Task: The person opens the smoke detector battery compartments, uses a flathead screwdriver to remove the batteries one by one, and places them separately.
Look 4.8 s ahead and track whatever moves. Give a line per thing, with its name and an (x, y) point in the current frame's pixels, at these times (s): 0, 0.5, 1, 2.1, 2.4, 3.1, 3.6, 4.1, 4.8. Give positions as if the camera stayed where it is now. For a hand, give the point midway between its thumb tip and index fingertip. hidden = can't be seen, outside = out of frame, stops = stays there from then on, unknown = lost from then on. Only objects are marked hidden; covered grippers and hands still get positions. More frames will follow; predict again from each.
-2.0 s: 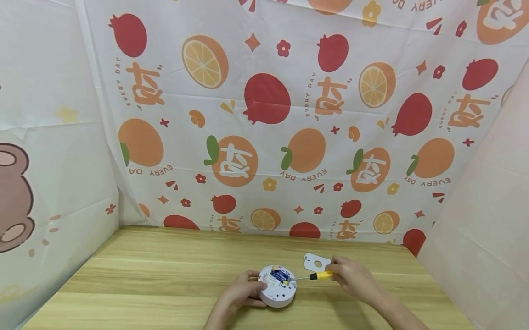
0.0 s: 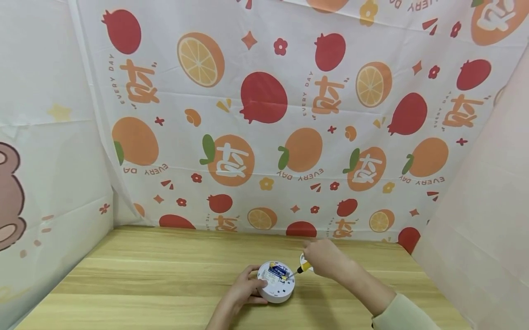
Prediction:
yellow-handled screwdriver: (304, 267) (309, 270) (315, 276) (315, 287) (312, 282) (319, 286) (328, 275) (350, 257) (355, 262)
left hand: (251, 277) (251, 278) (251, 279) (250, 278) (251, 279) (249, 277) (240, 269) (245, 274) (247, 274)
right hand: (300, 263) (305, 269) (308, 280) (306, 293) (302, 288) (310, 291) (320, 281) (340, 264) (347, 270)

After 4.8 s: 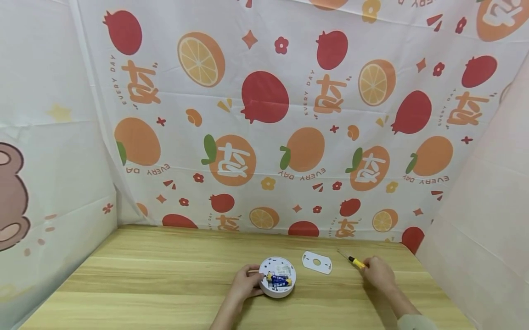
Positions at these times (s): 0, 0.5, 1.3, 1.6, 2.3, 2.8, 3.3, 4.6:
right hand: (349, 270) (347, 271) (349, 274) (348, 272) (331, 253) (301, 260) (277, 277) (275, 282)

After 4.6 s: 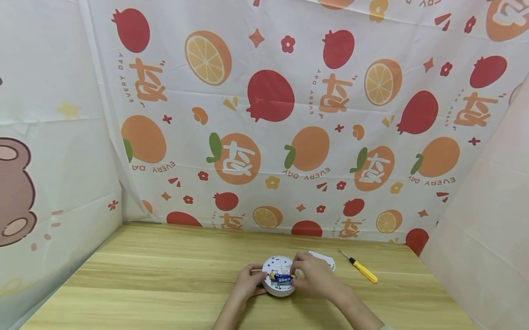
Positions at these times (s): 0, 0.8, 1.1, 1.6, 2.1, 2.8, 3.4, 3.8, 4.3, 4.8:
blue and yellow battery: (285, 277) (310, 261) (320, 257) (339, 257) (348, 260) (349, 273) (350, 279) stops
right hand: (278, 281) (299, 265) (310, 261) (329, 261) (339, 266) (340, 278) (341, 283) (340, 282) (340, 281) (335, 273)

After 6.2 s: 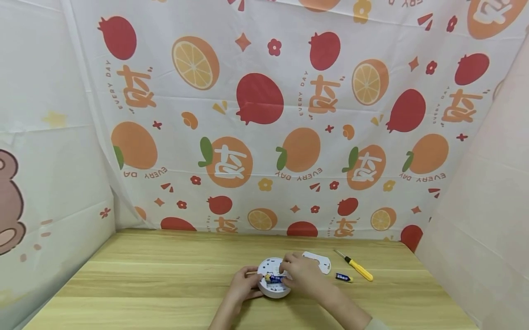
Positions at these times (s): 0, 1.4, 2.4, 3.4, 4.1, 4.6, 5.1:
blue and yellow battery: (275, 279) (283, 275) (315, 263) (332, 269) (337, 276) (339, 282) (339, 282)
right hand: (268, 279) (272, 277) (305, 265) (322, 272) (327, 279) (332, 286) (333, 287)

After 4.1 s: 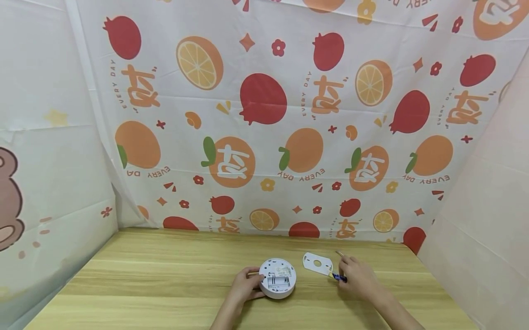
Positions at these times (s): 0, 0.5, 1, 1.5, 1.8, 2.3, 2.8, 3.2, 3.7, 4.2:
right hand: (329, 280) (334, 287) (335, 288) (329, 279) (317, 269) (305, 265) stops

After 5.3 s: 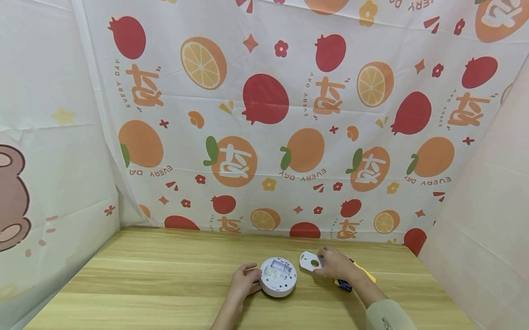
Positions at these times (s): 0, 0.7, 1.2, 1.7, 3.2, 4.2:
white plastic cover plate: (312, 262) (312, 263) (312, 263) (313, 262) (279, 272) (278, 274)
right hand: (302, 267) (302, 267) (302, 267) (302, 266) (267, 278) (272, 263)

